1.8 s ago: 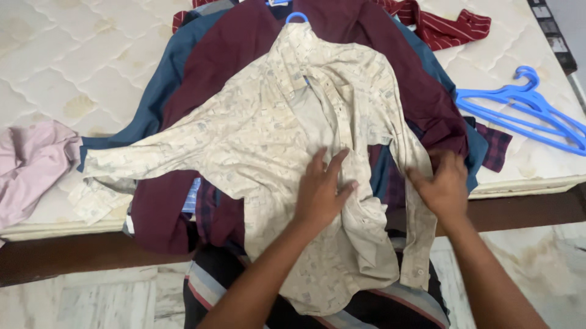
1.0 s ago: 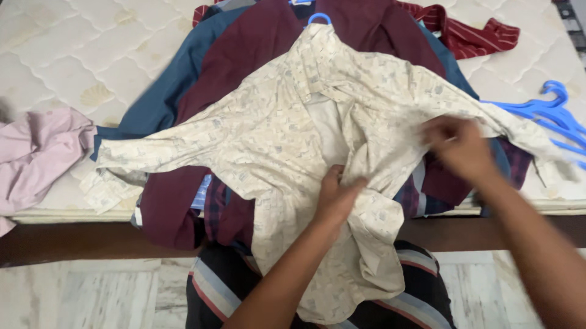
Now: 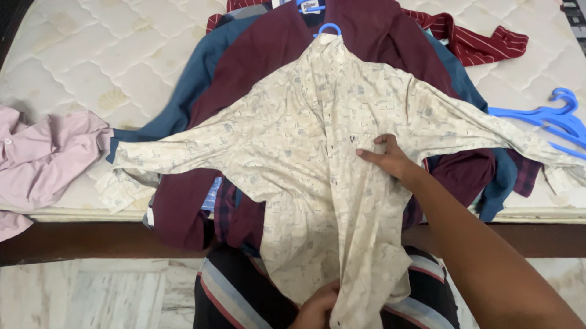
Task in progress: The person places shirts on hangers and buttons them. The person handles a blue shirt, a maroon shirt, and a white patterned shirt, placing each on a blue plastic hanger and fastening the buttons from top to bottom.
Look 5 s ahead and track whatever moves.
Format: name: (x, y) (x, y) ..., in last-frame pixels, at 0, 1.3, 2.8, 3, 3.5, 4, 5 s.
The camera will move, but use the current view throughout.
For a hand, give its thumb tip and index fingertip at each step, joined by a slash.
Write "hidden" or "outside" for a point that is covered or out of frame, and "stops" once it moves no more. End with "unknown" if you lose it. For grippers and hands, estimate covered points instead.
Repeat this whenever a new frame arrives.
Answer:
white patterned shirt: (331, 174) (325, 172) (321, 165) (322, 163) (325, 176) (324, 186) (329, 186)
blue plastic hanger: (330, 29) (330, 29) (330, 29) (330, 29) (331, 64) (333, 78) (338, 68)
left hand: (346, 297)/(361, 284) (284, 155)/(273, 126) (290, 87)/(284, 57) (285, 86)/(286, 66) (321, 85)/(301, 69) (293, 81)/(297, 78) (293, 72)/(291, 77)
right hand: (357, 154)/(376, 142) (346, 157)/(371, 146) (361, 96)/(370, 103) (352, 91)/(362, 86) (330, 71)/(349, 70) (373, 74)/(367, 67) (383, 71)/(372, 75)

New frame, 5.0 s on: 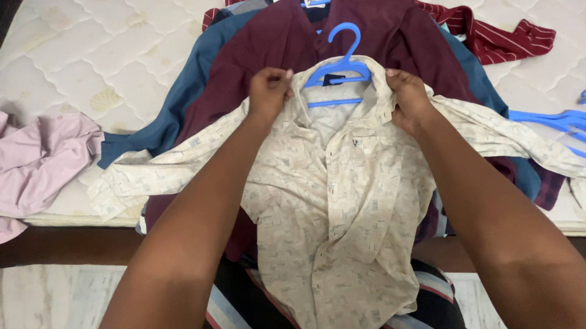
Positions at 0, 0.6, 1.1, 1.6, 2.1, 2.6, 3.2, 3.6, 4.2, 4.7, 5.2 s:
white patterned shirt: (333, 192) (329, 188) (330, 186) (330, 183) (332, 170) (326, 160) (326, 157) (333, 166) (327, 171) (327, 171) (335, 192)
blue plastic hanger: (341, 68) (337, 65) (332, 56) (324, 57) (325, 33) (326, 38) stops
left hand: (293, 74)/(291, 78) (288, 79)/(284, 69) (288, 139)/(288, 113) (275, 112)/(280, 73) (281, 92)/(269, 56) (273, 227)/(253, 218) (278, 251)/(264, 238) (235, 272)/(219, 250) (280, 237)/(269, 229) (310, 131)/(310, 115) (313, 138)/(308, 118)
right hand: (389, 70)/(378, 74) (387, 86)/(387, 63) (370, 131)/(373, 100) (376, 105)/(383, 64) (382, 81)/(395, 46) (384, 228)/(402, 213) (412, 256)/(411, 254) (482, 267)/(473, 250) (416, 184)/(416, 176) (338, 132)/(344, 114) (340, 131)/(361, 104)

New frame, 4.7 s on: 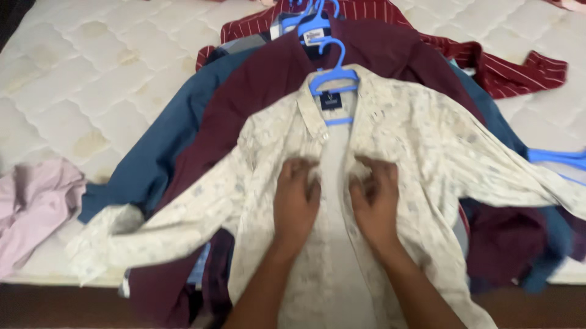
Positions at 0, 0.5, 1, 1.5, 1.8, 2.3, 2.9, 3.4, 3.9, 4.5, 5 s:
white patterned shirt: (337, 201) (345, 226) (345, 227) (344, 230) (348, 230) (349, 227) (349, 229) (350, 233) (355, 235) stops
left hand: (321, 180)/(321, 162) (324, 184)/(318, 163) (318, 173)/(314, 172) (332, 177)/(325, 167) (339, 185)/(338, 170) (338, 177)/(335, 170) (349, 185)/(346, 178) (350, 190)/(350, 184) (353, 193)/(350, 187) (346, 191)/(352, 167) (349, 195)/(353, 186)
right hand: (351, 178)/(357, 159) (353, 176)/(375, 148) (373, 173)/(387, 151) (366, 173)/(359, 169) (381, 170)/(403, 154) (380, 176)/(377, 176) (359, 186)/(362, 187) (359, 190)/(358, 188) (361, 194)/(361, 191) (356, 192)/(362, 188) (359, 198)/(361, 190)

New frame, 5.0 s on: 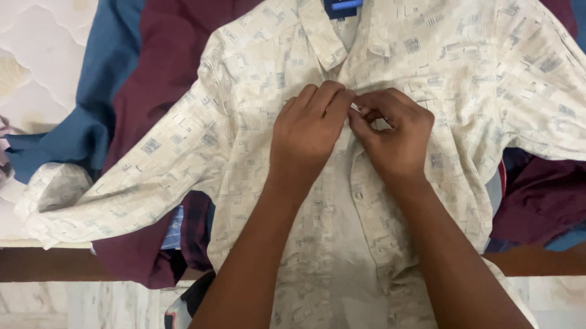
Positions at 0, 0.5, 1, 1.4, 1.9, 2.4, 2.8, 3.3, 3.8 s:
white patterned shirt: (343, 157) (346, 153) (346, 157) (325, 154) (322, 128) (325, 136) (335, 146) (347, 151) (349, 156)
blue plastic hanger: (346, 5) (346, 5) (346, 5) (346, 5) outside outside stops
left hand: (340, 109)/(345, 95) (336, 106)/(346, 96) (336, 114)/(351, 84) (280, 110)/(300, 77) (311, 136)/(308, 126) (315, 143)/(315, 117) (324, 143)/(323, 134) (329, 145)/(325, 142) (341, 147)/(337, 139)
right hand: (352, 111)/(356, 99) (357, 105)/(359, 102) (353, 112)/(357, 107) (354, 73)/(357, 72) outside (330, 142)/(354, 121) (347, 141)/(349, 131) (371, 141)/(374, 148) (374, 142)/(372, 126)

